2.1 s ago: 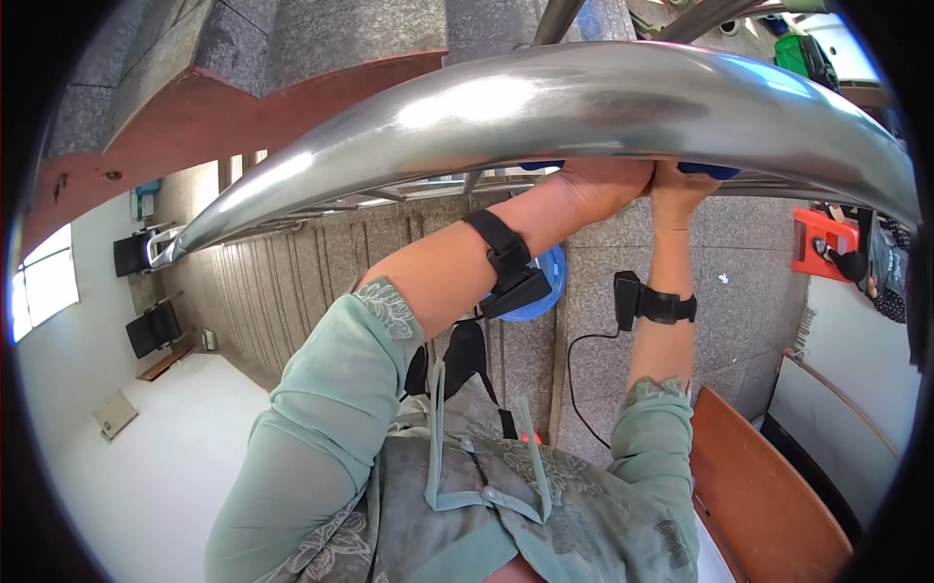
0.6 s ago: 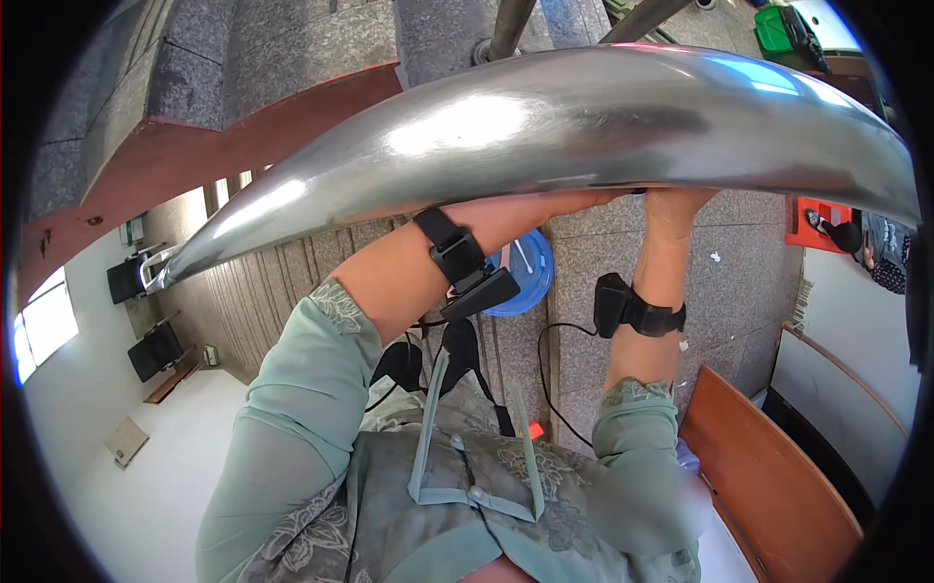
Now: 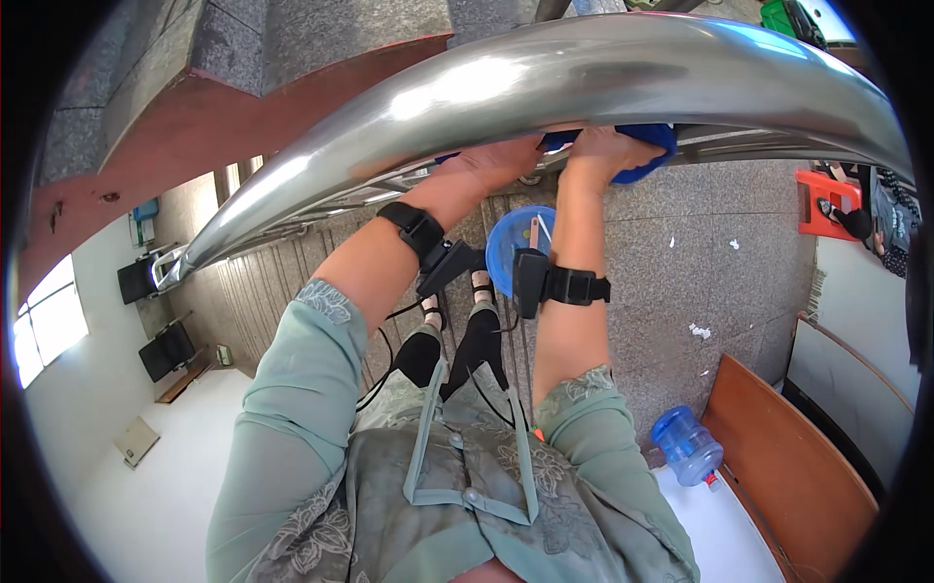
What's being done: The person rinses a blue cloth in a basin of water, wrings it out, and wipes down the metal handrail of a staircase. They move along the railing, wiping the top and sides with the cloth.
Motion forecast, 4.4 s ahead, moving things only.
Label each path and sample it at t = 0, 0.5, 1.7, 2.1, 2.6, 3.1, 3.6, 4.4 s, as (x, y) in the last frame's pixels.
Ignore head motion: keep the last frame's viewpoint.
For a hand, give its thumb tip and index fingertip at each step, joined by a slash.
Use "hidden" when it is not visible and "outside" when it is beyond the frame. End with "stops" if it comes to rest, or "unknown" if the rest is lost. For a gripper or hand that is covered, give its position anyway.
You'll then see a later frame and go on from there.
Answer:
blue cleaning cloth: (606, 141) (504, 146) (596, 151) (638, 181) (629, 141) (599, 117) (563, 130) (550, 148)
left hand: (541, 146)/(542, 127) (487, 151)/(497, 122) (558, 153)/(591, 129) (600, 184)/(630, 167) (598, 159)/(606, 114) (564, 131)/(578, 107) (530, 142)/(546, 126) (533, 139)/(542, 137)
right hand: (600, 95)/(653, 126) (535, 94)/(556, 89) (649, 151)/(625, 156) (710, 163)/(726, 150) (620, 110)/(680, 115) (607, 105)/(647, 96) (575, 125)/(606, 114) (546, 140)/(573, 133)

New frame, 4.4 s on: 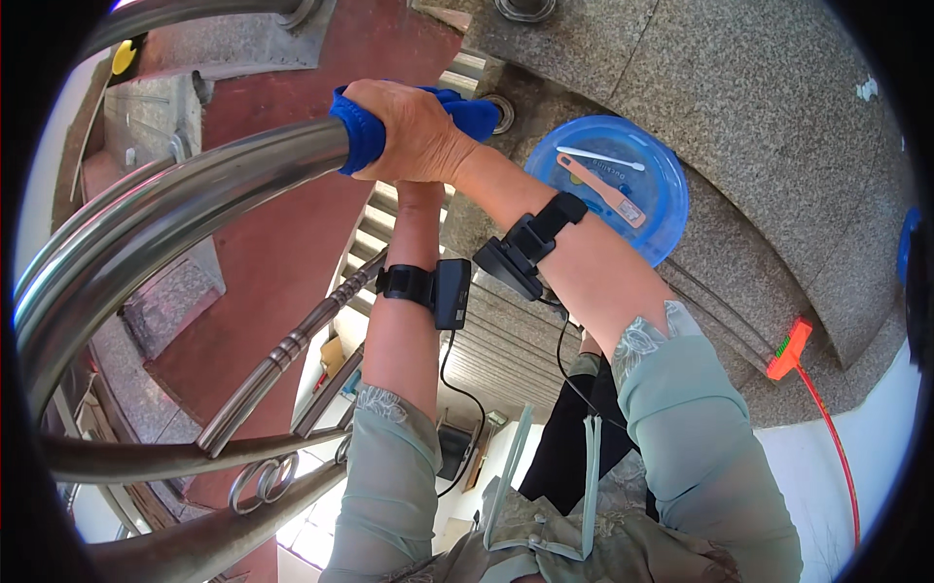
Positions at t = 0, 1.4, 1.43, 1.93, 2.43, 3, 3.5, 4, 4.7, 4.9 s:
blue cleaning cloth: (401, 121) (414, 170) (419, 165) (433, 176) (500, 213) hidden hidden hidden hidden hidden
left hand: (389, 131)/(409, 101) (441, 202)/(428, 197) (439, 203)/(427, 198) (436, 207)/(430, 208) (486, 249)/(484, 231) unknown
right hand: (346, 159)/(341, 102) (409, 153)/(430, 136) (409, 150)/(427, 136) (405, 170)/(415, 169) (506, 182)/(487, 190) unknown

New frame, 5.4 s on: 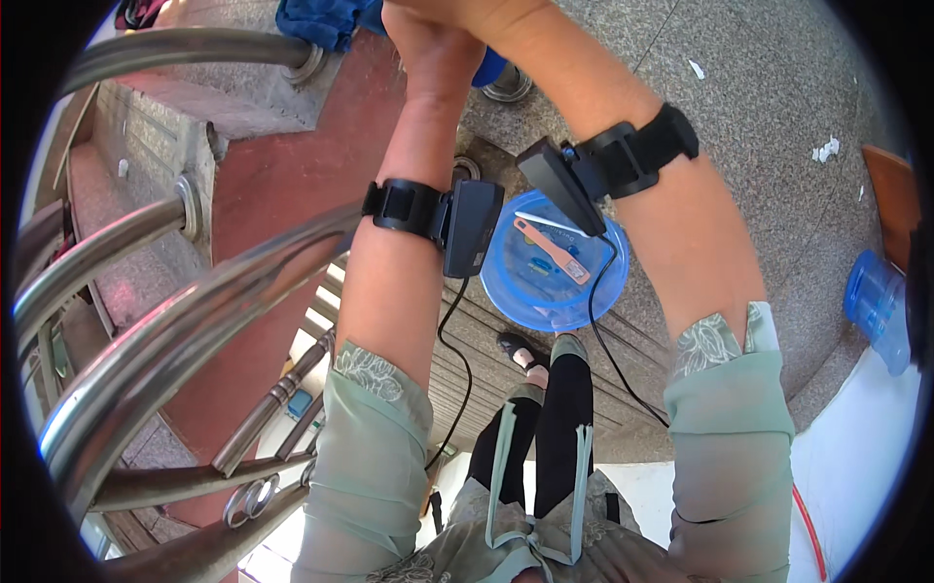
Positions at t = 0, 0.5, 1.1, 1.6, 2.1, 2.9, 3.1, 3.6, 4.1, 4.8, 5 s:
blue cleaning cloth: (489, 63) outside (457, 16) (487, 43) (471, 21) hidden hidden hidden hidden (293, 545) (304, 525)
left hand: outside (432, 21)/(450, 0) (480, 44)/(471, 24) (474, 51)/(477, 39) (451, 30)/(464, 19) unknown
right hand: outside (381, 14)/outside (420, 42)/(446, 3) (447, 63)/(466, 34) (411, 40)/(447, 21) unknown

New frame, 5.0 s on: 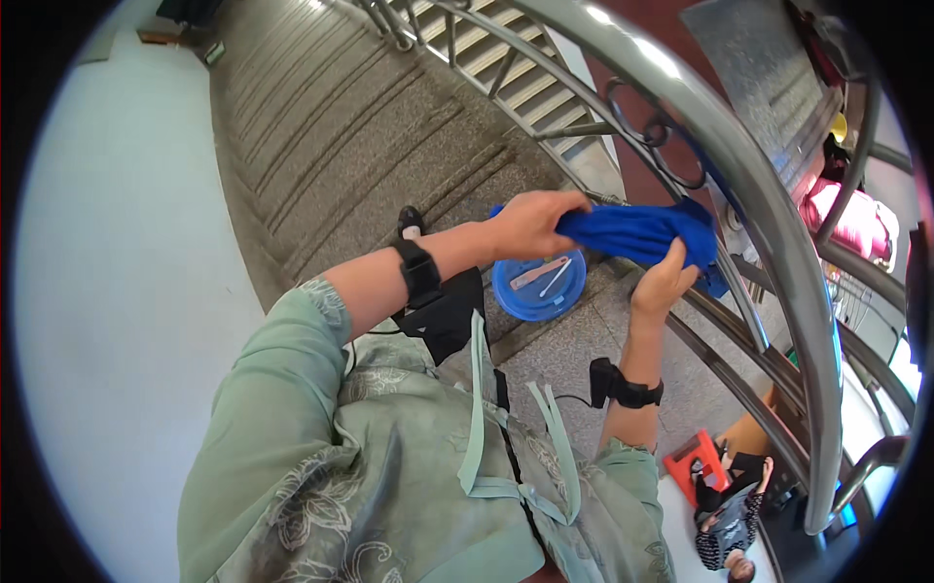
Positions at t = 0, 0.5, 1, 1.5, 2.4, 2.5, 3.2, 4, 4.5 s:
blue cleaning cloth: (642, 233) (637, 121) (657, 135) (651, 138) (559, 128) (559, 125) (588, 93) (565, 79) (512, 44)
left hand: (577, 243)/(583, 210) (612, 101)/(593, 80) (638, 118)/(644, 82) (619, 118)/(620, 89) (560, 159)/(560, 131) (568, 160)/(567, 132) (620, 165)/(592, 135) (632, 122)/(613, 105) (574, 55)/(571, 61)
right hand: (681, 231)/(685, 216) (693, 160)/(714, 147) (693, 166)/(717, 144) (689, 170)/(705, 161) (583, 104)/(587, 73) (584, 105)/(589, 73) (604, 51)/(626, 44) (557, 76)/(576, 65) (493, 33)/(516, 22)

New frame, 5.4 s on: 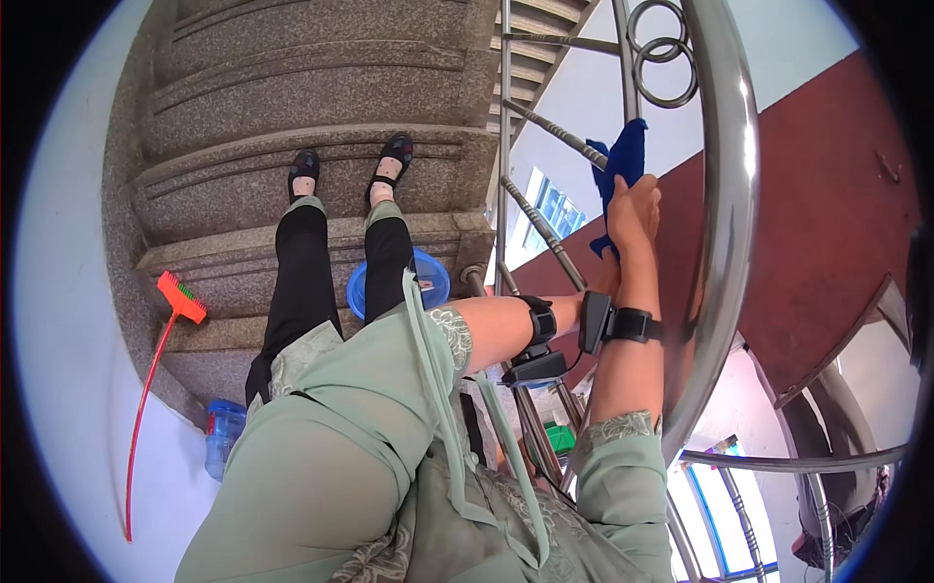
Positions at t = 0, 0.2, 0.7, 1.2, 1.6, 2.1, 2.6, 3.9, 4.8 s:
blue cleaning cloth: (619, 175) (607, 227) (617, 174) (615, 142) (603, 215) (575, 311) (584, 278) (519, 195) (513, 151)
left hand: (621, 272)/(623, 289) (641, 283)/(636, 279) (631, 296)/(626, 282) (635, 205)/(612, 200) (591, 286)/(574, 292) (568, 372)/(576, 360) (601, 314)/(607, 313) (533, 209)/(539, 210) (502, 169)/(503, 152)
right hand: (618, 172)/(637, 184) (612, 234)/(629, 243) (618, 162)/(641, 179) (620, 109)/(646, 118) (621, 219)/(634, 191) (583, 303)/(592, 289) (570, 274)/(580, 274) (517, 209)/(522, 208) (536, 129)/(537, 135)

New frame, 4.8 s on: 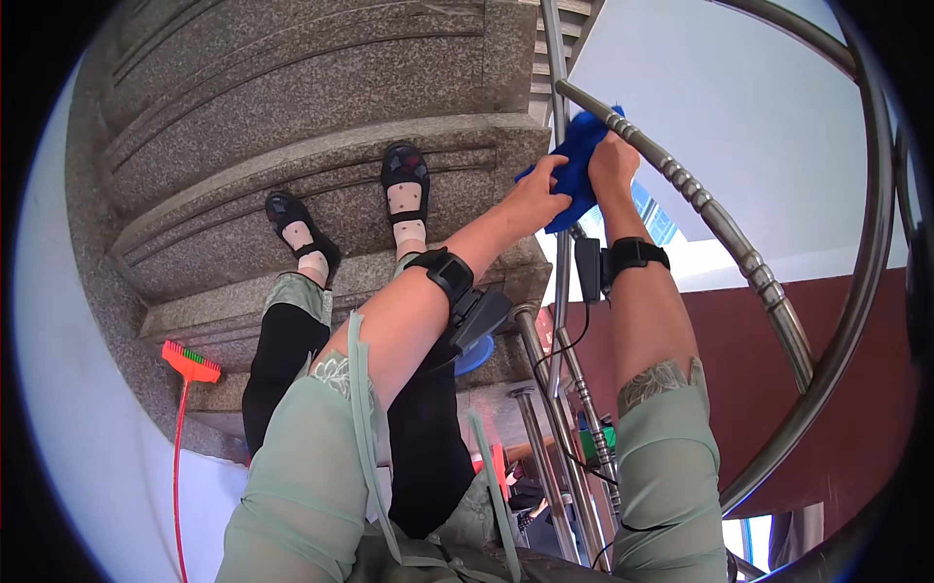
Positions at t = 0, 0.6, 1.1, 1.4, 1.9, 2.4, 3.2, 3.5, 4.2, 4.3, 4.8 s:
blue cleaning cloth: (578, 165) (551, 140) (563, 204) (557, 217) (559, 159) (526, 220) (557, 225) (545, 226) (551, 321) (548, 325) (552, 262)
left hand: (563, 202)/(562, 166) (553, 183)/(548, 133) (552, 268)/(554, 231) (553, 265)/(558, 222) (567, 239)/(562, 187) (531, 291)/(540, 265) (552, 240)/(549, 207) (557, 230)/(555, 211) (550, 329)/(555, 315) (551, 336)/(555, 322) (550, 286)/(552, 267)
right hand: (610, 127)/(611, 133) (544, 101)/(565, 93) (554, 207)/(581, 202) (552, 194)/(579, 191) (554, 146)/(581, 126) (527, 244)/(541, 223) (568, 239)/(591, 229) (555, 224)/(574, 195) (547, 316)/(571, 308) (546, 322)/(570, 315) (546, 257)/(569, 262)

